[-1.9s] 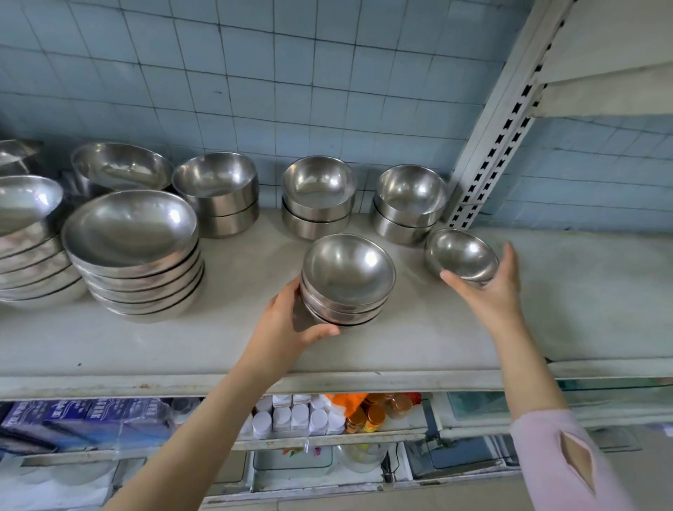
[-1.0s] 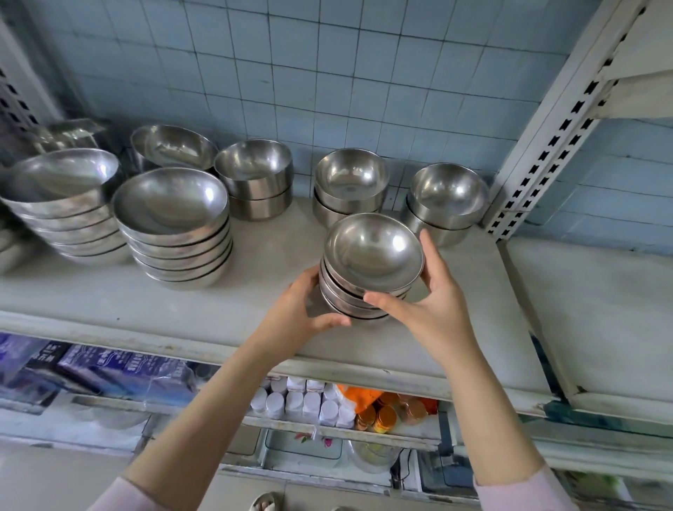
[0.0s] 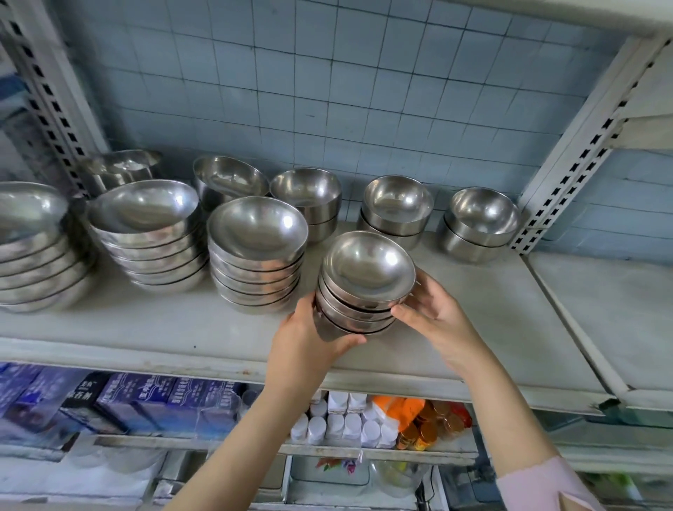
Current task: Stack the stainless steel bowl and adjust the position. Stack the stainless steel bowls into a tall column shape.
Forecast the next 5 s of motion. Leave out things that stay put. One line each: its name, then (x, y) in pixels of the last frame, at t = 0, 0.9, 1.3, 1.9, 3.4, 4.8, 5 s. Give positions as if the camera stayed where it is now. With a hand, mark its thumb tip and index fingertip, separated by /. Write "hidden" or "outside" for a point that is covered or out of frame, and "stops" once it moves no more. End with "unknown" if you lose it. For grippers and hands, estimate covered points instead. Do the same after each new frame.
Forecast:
stack of shallow steel bowls: (357, 309) (345, 315) stops
shallow steel bowl: (368, 271) (352, 269) stops
pair of deep steel bowls: (478, 224) (478, 224) (478, 224) (509, 254) (583, 316) (552, 321) (553, 321)
deep steel bowl: (396, 204) (396, 204) (396, 204) (430, 223) (476, 237) (577, 269) (576, 268)
deep steel bowl: (394, 236) (394, 236) (394, 236) (438, 259) (603, 262) stops
left hand: (364, 335)/(317, 292) (448, 336)/(422, 326) (433, 255)/(371, 235) (439, 264)/(397, 237) (559, 339)/(495, 287) (597, 298)/(526, 230) (595, 303)/(523, 231)
right hand: (390, 313)/(397, 267) (520, 275)/(505, 255) (486, 250)/(520, 217) (511, 292)/(525, 241) (596, 378)/(588, 294) (544, 335)/(564, 282) (545, 334)/(567, 280)

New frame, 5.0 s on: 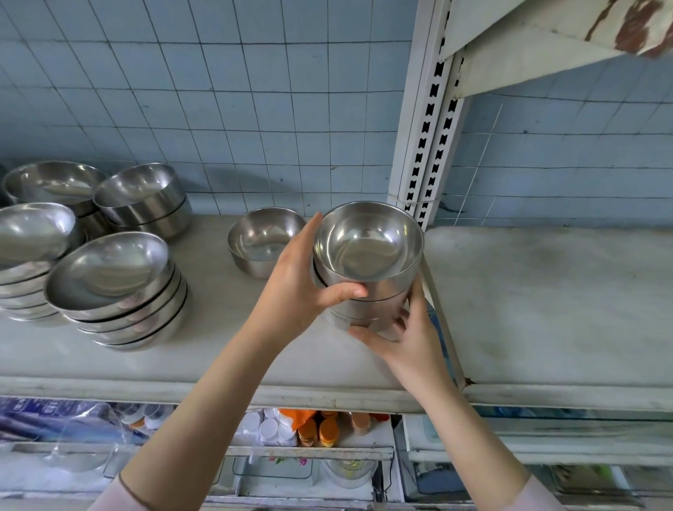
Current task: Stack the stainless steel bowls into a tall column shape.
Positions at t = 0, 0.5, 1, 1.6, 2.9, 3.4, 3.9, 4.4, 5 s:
pair of deep steel bowls: (367, 311) (363, 313) (365, 309) (365, 310) (330, 296) (261, 269) stops
deep steel bowl: (368, 250) (368, 252) (370, 249) (370, 284) (332, 266) (262, 241) stops
deep steel bowl: (265, 241) (265, 241) (254, 232) (361, 216) (324, 209) (231, 185) (234, 185) (238, 194) (241, 217)
deep steel bowl: (138, 193) (138, 193) (138, 193) (138, 193) (138, 193) (138, 193) (135, 191) (166, 107) (215, 157)
left hand: (368, 291)/(320, 211) (301, 268)/(224, 222) (283, 253)/(222, 221) (373, 258)/(316, 177) (266, 222)/(202, 126) (132, 197)/(110, 147) (155, 203)/(142, 155) (165, 125)/(189, 49) (216, 178)/(243, 113)
right hand: (348, 328)/(400, 261) (348, 332)/(400, 265) (352, 331)/(399, 267) (351, 327)/(400, 260) (317, 314)/(365, 248) (229, 285)/(283, 234) (224, 281)/(282, 232) (220, 281)/(283, 232) (225, 279)/(285, 231)

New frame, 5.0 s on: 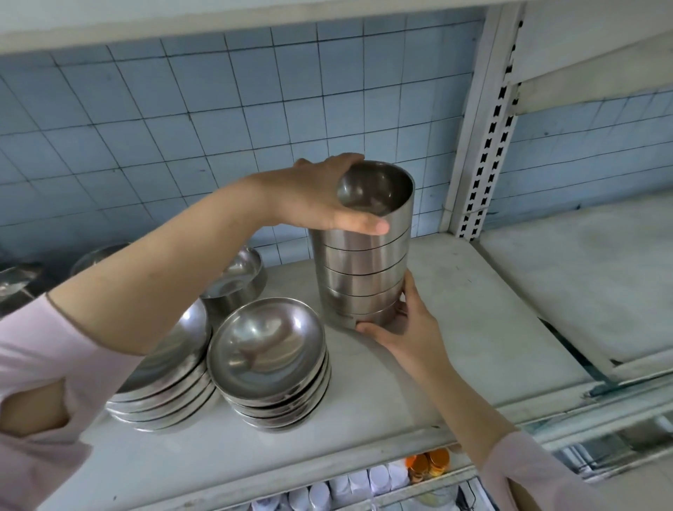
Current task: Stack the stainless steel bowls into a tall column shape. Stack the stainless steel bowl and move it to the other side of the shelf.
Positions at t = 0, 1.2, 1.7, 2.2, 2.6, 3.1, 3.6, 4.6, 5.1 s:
pair of deep steel bowls: (362, 310) (405, 264) (411, 255) stops
deep steel bowl: (364, 282) (410, 236) (415, 226) stops
deep steel bowl: (363, 258) (413, 210) (419, 202) stops
deep steel bowl: (365, 204) (410, 166) (412, 159) stops
deep steel bowl: (234, 280) (234, 280) (234, 280) (234, 280) (234, 280) (224, 274) (233, 267) (482, 312) (516, 331)
deep steel bowl: (100, 257) (100, 257) (100, 257) (100, 257) (100, 257) (130, 269) (125, 272) (448, 263) (527, 276)
left hand: (388, 224)/(369, 158) (415, 211)/(399, 157) (429, 211)/(419, 153) (377, 225)/(353, 165) (166, 256)/(134, 216) (167, 272)/(143, 249) (162, 261)/(127, 217) (480, 274)/(424, 199) (559, 298)/(486, 229)
right hand: (354, 325)/(394, 263) (418, 280)/(422, 235) (432, 261)/(423, 225) (431, 242)/(428, 242) (282, 241)/(286, 249) (230, 244)/(258, 262) (258, 251)/(258, 251) (502, 287)/(487, 278) (502, 348)/(511, 282)

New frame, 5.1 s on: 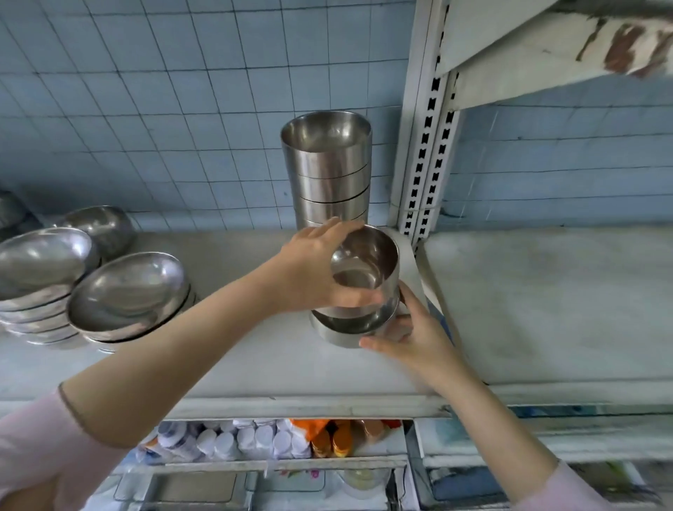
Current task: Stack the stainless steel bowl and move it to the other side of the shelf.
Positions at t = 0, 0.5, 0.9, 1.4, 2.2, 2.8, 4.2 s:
deep steel bowl: (355, 272) (360, 287) (358, 295) stops
deep steel bowl: (97, 231) (97, 231) (97, 231) (97, 231) (90, 228) (73, 216) (353, 255)
deep steel bowl: outside outside outside outside outside outside (135, 243)
left hand: (385, 300)/(366, 223) (380, 327)/(373, 238) (257, 245)/(254, 189) outside outside outside (134, 276)/(129, 176)
right hand: (359, 342)/(382, 281) (357, 342)/(381, 278) (339, 235)/(343, 191) (39, 188)/(73, 175) (86, 210)/(130, 215) (98, 199)/(109, 207) (398, 248)/(399, 246)

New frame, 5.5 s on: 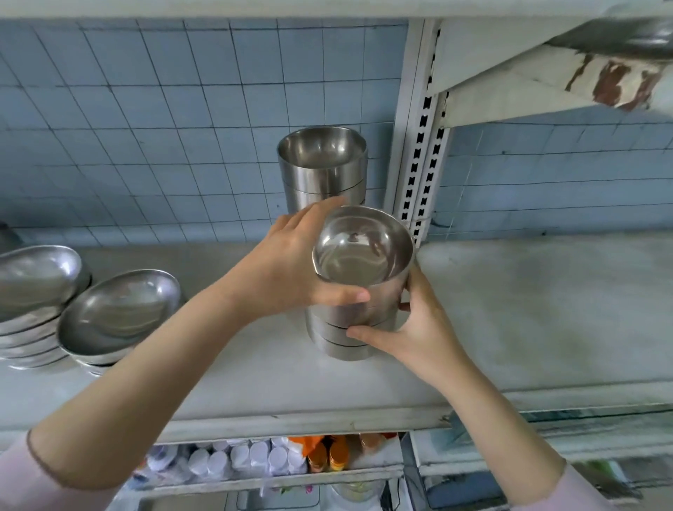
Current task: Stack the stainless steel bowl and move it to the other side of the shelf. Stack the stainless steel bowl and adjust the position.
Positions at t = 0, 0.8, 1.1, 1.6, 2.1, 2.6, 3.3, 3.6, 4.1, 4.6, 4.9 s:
deep steel bowl: (344, 349) (358, 348) (356, 345) (360, 332) (360, 332) (360, 332) (360, 332) (360, 332) (360, 332) (360, 332) (355, 344)
deep steel bowl: (352, 313) (361, 314) (360, 313) (325, 327) hidden hidden hidden hidden hidden hidden (341, 302)
deep steel bowl: (361, 255) (358, 256) (356, 255) (330, 262) (330, 262) (330, 262) (330, 262) (330, 262) (330, 262) (330, 262) (345, 263)
deep steel bowl: outside outside outside outside outside outside outside outside outside (265, 321) (372, 211)
left hand: (368, 302)/(349, 196) (366, 330)/(308, 253) (360, 330)/(321, 267) (162, 317)/(158, 256) outside outside outside outside outside (147, 355)/(208, 262) (335, 333)/(310, 261)
right hand: (348, 330)/(385, 252) (371, 311)/(397, 221) (372, 310)/(380, 237) (270, 239)/(267, 186) outside outside outside outside outside (169, 441)/(323, 290) (354, 249)/(396, 193)

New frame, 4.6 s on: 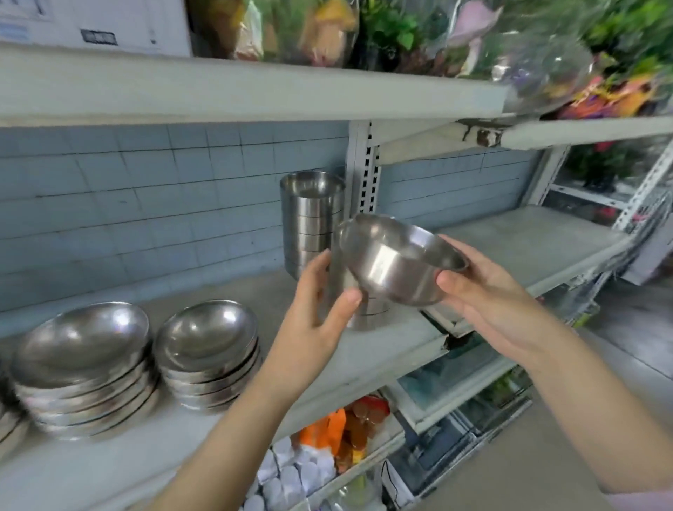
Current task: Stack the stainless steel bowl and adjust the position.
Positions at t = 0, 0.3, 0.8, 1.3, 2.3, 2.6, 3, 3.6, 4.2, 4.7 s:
pair of deep steel bowls: (305, 269) (305, 269) (305, 269) (305, 269) (305, 269) (305, 269) (305, 269) (305, 269) (305, 269) (322, 280)
deep steel bowl: (310, 242) (310, 242) (310, 242) (310, 242) (310, 242) (310, 242) (310, 242) (310, 242) (310, 242) (324, 257)
deep steel bowl: (313, 224) (313, 224) (313, 224) (313, 224) (313, 224) (313, 224) (313, 224) (313, 224) (313, 224) (325, 238)
deep steel bowl: (312, 193) (312, 193) (312, 193) (312, 193) (312, 193) (312, 193) (312, 193) (312, 193) (312, 193) (324, 202)
deep steel bowl: (366, 318) (365, 326) (366, 329) (365, 329) (458, 298) (447, 303) (419, 281) (392, 264) (408, 254) (408, 254)
deep steel bowl: (366, 305) (362, 306) (365, 313) (369, 310) (470, 280) (457, 284) (426, 263) (399, 247) (410, 240) (410, 240)
deep steel bowl: hidden (364, 287) (366, 294) (373, 290) (492, 255) (478, 259) (445, 240) (418, 223) stops
deep steel bowl: (350, 263) (367, 254) (368, 272) (377, 268) (503, 237) (488, 240) (452, 222) (423, 208) stops
deep steel bowl: (402, 260) (395, 210) (375, 229) (375, 231) (495, 205) (484, 208) (450, 194) (422, 186) stops
left hand: (360, 288)/(333, 250) (380, 298)/(331, 264) (374, 299)/(335, 266) (355, 246)/(341, 247) (495, 228)/(478, 224) (499, 277)/(444, 240) (464, 258)/(417, 230) (434, 242)/(393, 216) (350, 265)/(294, 259) (351, 280)/(309, 258)
right hand: (433, 287)/(416, 242) (406, 227)/(406, 198) (390, 250)/(395, 207) (413, 243)/(387, 249) (527, 214)/(482, 226) (505, 252)/(493, 204) (466, 234)/(458, 191) (434, 221)/(426, 184) (426, 229)/(426, 221) (396, 234)/(388, 209)

